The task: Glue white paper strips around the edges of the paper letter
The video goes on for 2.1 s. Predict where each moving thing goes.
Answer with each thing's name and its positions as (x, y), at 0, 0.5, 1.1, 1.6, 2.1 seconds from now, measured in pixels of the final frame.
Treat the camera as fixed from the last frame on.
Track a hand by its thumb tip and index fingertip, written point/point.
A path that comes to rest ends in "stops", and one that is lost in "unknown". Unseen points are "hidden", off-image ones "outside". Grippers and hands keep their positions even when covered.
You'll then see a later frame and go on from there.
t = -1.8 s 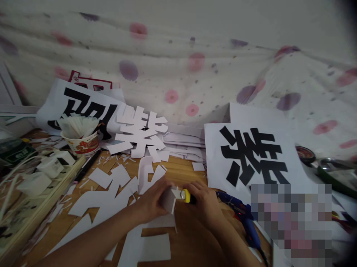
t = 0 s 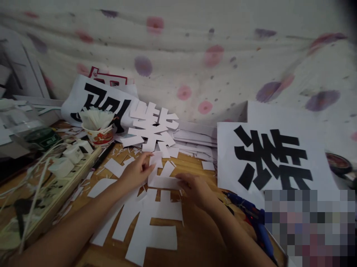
left hand: (154, 164)/(154, 156) (155, 172)/(152, 157) (155, 172)/(152, 156) (155, 173)/(152, 156) (166, 178)/(167, 169)
right hand: (180, 182)/(173, 181) (175, 184)/(169, 180) (183, 184)/(179, 187) (182, 185)/(182, 190) (184, 180)/(175, 171)

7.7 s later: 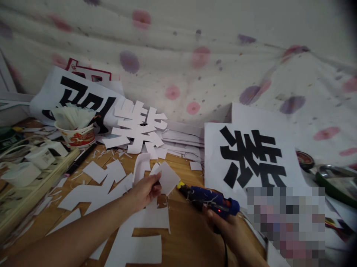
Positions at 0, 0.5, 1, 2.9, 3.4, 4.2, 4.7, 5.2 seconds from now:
white paper strip: (166, 179) (168, 187) (168, 189) (169, 201) (168, 203) (168, 204) (169, 202) (167, 191)
blue hot glue gun: (215, 201) (213, 206) (211, 206) (213, 200) (214, 198) (218, 196) (219, 196) (216, 191)
left hand: (161, 173)/(160, 178) (167, 175)/(162, 184) (168, 175)/(165, 184) (172, 183)/(168, 191) stops
right hand: (206, 210)/(204, 212) (213, 215)/(208, 224) (210, 216)/(210, 224) (211, 208)/(207, 214) (211, 205)/(209, 212) (213, 201)/(211, 212) (211, 201)/(210, 194) (209, 194)/(211, 195)

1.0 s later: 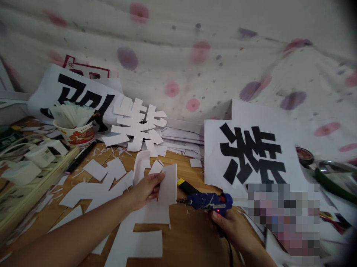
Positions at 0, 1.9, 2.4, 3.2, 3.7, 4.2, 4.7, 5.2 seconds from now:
white paper strip: (168, 185) (169, 198) (168, 199) (169, 200) (169, 198) (167, 188) (166, 176) (159, 179)
blue hot glue gun: (210, 202) (213, 195) (213, 194) (217, 191) (219, 192) (215, 187) stops
left hand: (168, 172)/(165, 181) (172, 180)/(168, 187) stops
right hand: (210, 211)/(210, 220) (210, 204)/(207, 209) (211, 201)/(209, 207) (212, 197)/(211, 207) (211, 197)/(210, 190) (208, 190)/(211, 191) (224, 183)/(229, 163) (175, 176)/(169, 177)

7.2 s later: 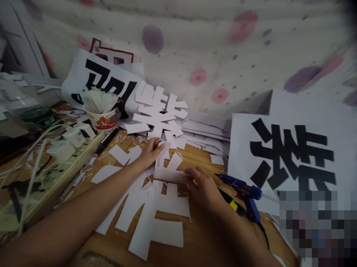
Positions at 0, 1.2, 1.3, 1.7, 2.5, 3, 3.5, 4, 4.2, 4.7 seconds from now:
left hand: (163, 145)/(161, 139) (158, 172)/(160, 169) (159, 172)/(160, 170) (159, 171)/(159, 170) (160, 171)/(159, 170) (160, 170)/(159, 171) (156, 179)/(161, 163) (155, 177)/(161, 166) stops
right hand: (187, 177)/(184, 176) (187, 178)/(182, 177) (188, 178)/(181, 177) (186, 177)/(180, 176) (186, 177)/(180, 174) (187, 180)/(184, 178) (176, 176)/(174, 175) (175, 177)/(173, 175) (175, 178)/(172, 175) (187, 180)/(186, 181)

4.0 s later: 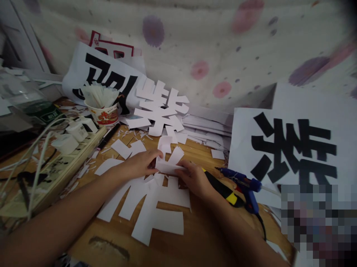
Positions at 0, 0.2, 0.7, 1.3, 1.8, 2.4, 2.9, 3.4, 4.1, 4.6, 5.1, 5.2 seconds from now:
white paper strip: (169, 168) (169, 168) (173, 169) (171, 168) (158, 166) (157, 165) (157, 165) (172, 169) (173, 169) (167, 167) (158, 167) (158, 167)
left hand: (156, 170)/(162, 159) (157, 170)/(162, 160) (157, 170)/(162, 161) (154, 148)/(153, 151) (157, 147)/(152, 154) (157, 148)/(152, 154) (155, 145)/(151, 155) (156, 149)/(150, 155) (162, 154)/(152, 155) (161, 150)/(153, 155) stops
right hand: (176, 170)/(174, 168) (176, 170)/(173, 168) (188, 173)/(186, 173) (178, 170)/(173, 158) (162, 169)/(160, 163) (163, 168)/(160, 163) (162, 171)/(160, 163) (184, 169)/(185, 163) (186, 172)/(184, 172) (171, 166)/(171, 161) (159, 163)/(158, 166) (158, 163)/(157, 166)

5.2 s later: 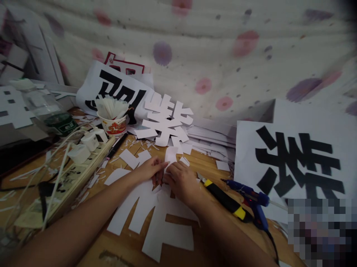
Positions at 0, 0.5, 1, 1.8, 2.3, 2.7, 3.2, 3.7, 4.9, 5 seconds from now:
white paper strip: (166, 178) (166, 178) (174, 179) (180, 181) (180, 181) (181, 180) (181, 180) (182, 177) (168, 193) (168, 193)
white cut-out paper character: (161, 202) (161, 202) (161, 202) (161, 202) (161, 202) (161, 202) (161, 203) (160, 202) (156, 181) (156, 181)
left hand: (170, 162)/(161, 165) (170, 162)/(161, 165) (169, 164)/(160, 166) (174, 169)/(162, 166) (174, 169)/(163, 168) (170, 166)/(164, 164) (174, 166)/(165, 156) (168, 160)/(169, 158) (167, 157)/(161, 159) (163, 154)/(157, 157)
right hand: (167, 174)/(166, 177) (167, 174)/(166, 176) (175, 173)/(175, 164) (197, 174)/(198, 190) (196, 173)/(196, 190) (200, 171)/(190, 178) (195, 173)/(188, 175) (200, 177)/(203, 190) (187, 209)/(183, 212) (194, 194)/(192, 201)

